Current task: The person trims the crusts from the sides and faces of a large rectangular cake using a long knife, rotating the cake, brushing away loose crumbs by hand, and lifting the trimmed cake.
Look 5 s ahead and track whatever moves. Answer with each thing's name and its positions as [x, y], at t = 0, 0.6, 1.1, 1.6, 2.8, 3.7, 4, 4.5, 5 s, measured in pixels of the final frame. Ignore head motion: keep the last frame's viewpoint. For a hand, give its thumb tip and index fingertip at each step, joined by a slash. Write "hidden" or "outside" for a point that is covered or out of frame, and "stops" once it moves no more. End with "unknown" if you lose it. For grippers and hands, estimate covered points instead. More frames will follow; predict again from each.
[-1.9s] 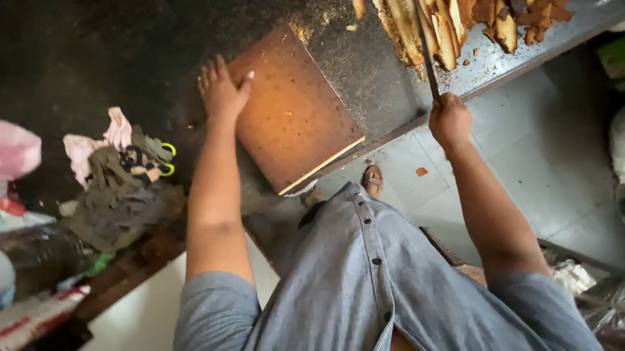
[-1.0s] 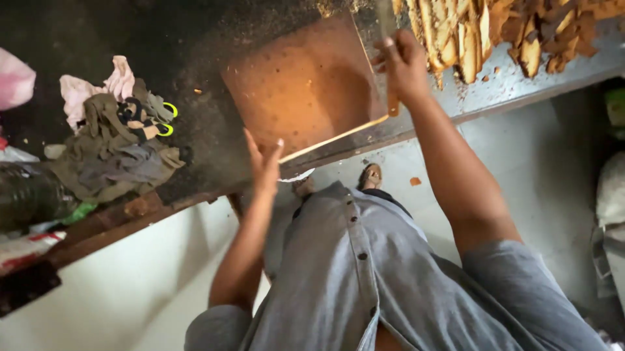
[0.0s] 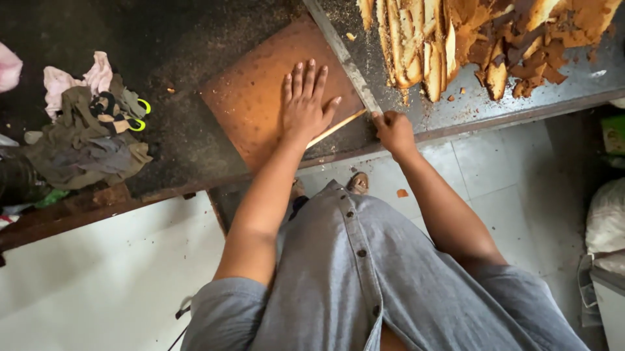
large rectangular cake: [281, 94] [278, 93] [275, 97] [280, 94] [274, 100] [267, 96] stops
long knife with wooden handle: [352, 70] [355, 80] [340, 73] [331, 78] [290, 101] [273, 119] [255, 120] [251, 133] [268, 162]
left hand: [337, 97]/[322, 65] [335, 98]/[321, 65] [335, 97]/[320, 64] [335, 98]/[320, 66] [299, 126]/[277, 96] [270, 140]/[245, 116] [267, 141]/[241, 116] [265, 143]/[245, 117] [265, 142]/[246, 116]
right hand: [374, 114]/[380, 128] [378, 125]/[384, 140] [371, 121]/[379, 134] [362, 125]/[372, 134] [328, 138]/[334, 140] [314, 155]/[324, 158] [296, 151]/[301, 147] [296, 163]/[308, 167] [310, 176]/[323, 179]

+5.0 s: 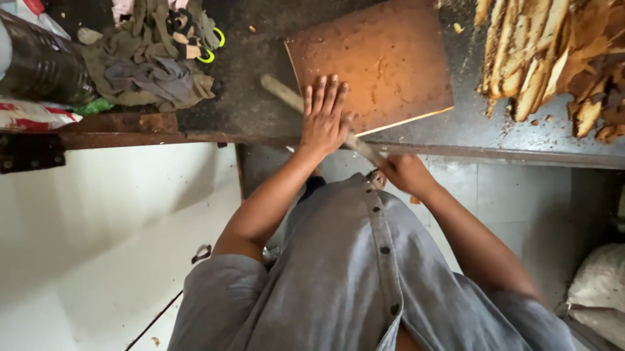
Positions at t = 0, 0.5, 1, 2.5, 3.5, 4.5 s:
large rectangular cake: [371, 70] [379, 79] [380, 75] [362, 61] [364, 63] [368, 60]
long knife with wooden handle: [340, 136] [378, 121] [399, 98] [480, 81] [442, 99] [438, 129]
left hand: [352, 115]/[343, 82] [335, 94]/[323, 63] [356, 111]/[338, 80] [384, 110]/[368, 68] [431, 115]/[440, 81] [426, 123]/[422, 85]
right hand: [379, 163]/[389, 169] [406, 157]/[413, 172] [430, 147]/[436, 155] [471, 135]/[473, 144] [458, 150]/[463, 166] [455, 176]/[460, 190]

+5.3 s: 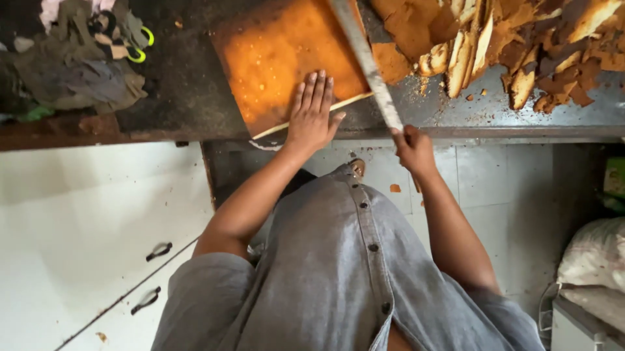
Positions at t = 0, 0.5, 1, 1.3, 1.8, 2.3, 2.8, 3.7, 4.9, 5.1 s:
large rectangular cake: [295, 54] [297, 58] [305, 58] [304, 57] [310, 55] [311, 57] [319, 54] [312, 47] [343, 53] [340, 53]
long knife with wooden handle: [373, 76] [324, 84] [362, 84] [341, 89] [378, 85] [321, 92] [358, 92] [298, 121] [437, 84] [424, 61]
left hand: [343, 112]/[328, 78] [341, 113]/[327, 81] [331, 113]/[316, 79] [334, 110]/[317, 77] [333, 112]/[319, 78] [333, 115]/[321, 80] [325, 118]/[310, 85] [324, 121]/[308, 83] [288, 14]/outside [286, 26]/[270, 2]
right hand: [395, 131]/[399, 144] [349, 132]/[359, 139] [381, 141]/[386, 157] [364, 142]/[374, 155] [384, 149]/[386, 164] [349, 141]/[360, 152] [375, 148]/[381, 164] [334, 158]/[344, 165] [428, 130]/[433, 141] [407, 120]/[413, 123]

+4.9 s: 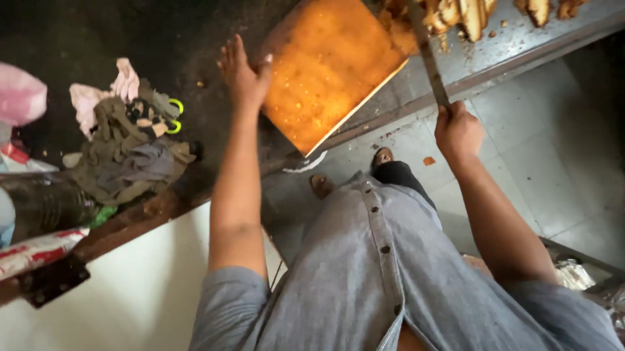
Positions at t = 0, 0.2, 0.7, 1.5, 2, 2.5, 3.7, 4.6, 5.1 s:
large rectangular cake: [330, 70] [327, 71] [312, 90] [339, 32] [337, 32] [338, 30] [330, 44] [331, 43] [329, 34]
long knife with wooden handle: [431, 63] [410, 46] [345, 9] [405, 102] [385, 110] [382, 94] [375, 105] [360, 114] [356, 115]
left hand: [269, 58]/[235, 34] [271, 68]/[250, 53] [282, 150]/[260, 143] [386, 100]/[388, 70] [387, 100]/[380, 69] [372, 102]/[357, 74] [317, 105]/[307, 94] [312, 108]/[311, 95] [297, 110]/[300, 97]
right hand: [439, 109]/[448, 117] [415, 107]/[421, 107] [350, 27]/[352, 31] [437, 147]/[448, 156] [422, 148]/[432, 152] [418, 134]/[432, 141] [413, 143]/[427, 151] [394, 144]/[407, 147] [395, 142]/[406, 152]

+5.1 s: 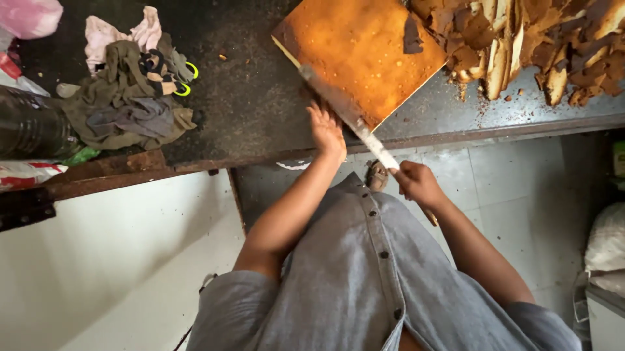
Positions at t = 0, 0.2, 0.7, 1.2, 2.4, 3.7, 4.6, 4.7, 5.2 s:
large rectangular cake: [359, 47] [368, 42] [366, 37] [347, 51] [343, 55] [351, 53] [347, 34] [347, 30] [336, 40]
long knife with wooden handle: [363, 132] [400, 84] [397, 41] [352, 84] [360, 83] [380, 97] [478, 32] [469, 28] [417, 35]
left hand: [308, 110]/[314, 98] [318, 77]/[304, 65] [303, 55]/[293, 54] [343, 139]/[328, 109] [343, 150]/[319, 119] [334, 134]/[306, 103] [322, 107]/[303, 67] [333, 110]/[308, 62] [409, 64]/[393, 28]
right hand: [393, 168]/[400, 179] [412, 135]/[418, 146] [403, 82]/[407, 89] [382, 131]/[391, 136] [376, 135]/[384, 142] [389, 149]/[394, 157] [471, 77]/[477, 84] [465, 79]/[468, 88] [429, 70]/[433, 79]

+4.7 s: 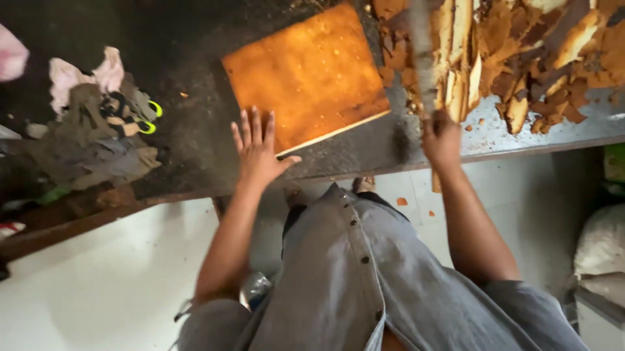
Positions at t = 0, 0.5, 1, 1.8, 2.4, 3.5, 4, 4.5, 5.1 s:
large rectangular cake: [307, 80] [298, 90] [292, 84] [301, 83] [307, 82] [306, 81] [305, 84] [308, 81] [310, 81]
long knife with wooden handle: [425, 70] [375, 79] [366, 88] [365, 100] [376, 99] [364, 147] [358, 150] [345, 131] [353, 114]
left hand: [300, 155]/[272, 112] [370, 108]/[351, 75] [364, 103]/[351, 74] [355, 110]/[343, 79] [347, 114]/[335, 82] [334, 116]/[319, 85] [332, 114]/[313, 82] [324, 120]/[304, 89] [317, 121]/[295, 93]
right hand: [426, 117]/[430, 125] [390, 111]/[396, 118] [387, 134]/[393, 140] [379, 145]/[384, 155] [386, 146]/[390, 156] [376, 184]/[381, 195] [378, 189]/[388, 201] [363, 172]/[373, 180] [369, 159]/[378, 169]

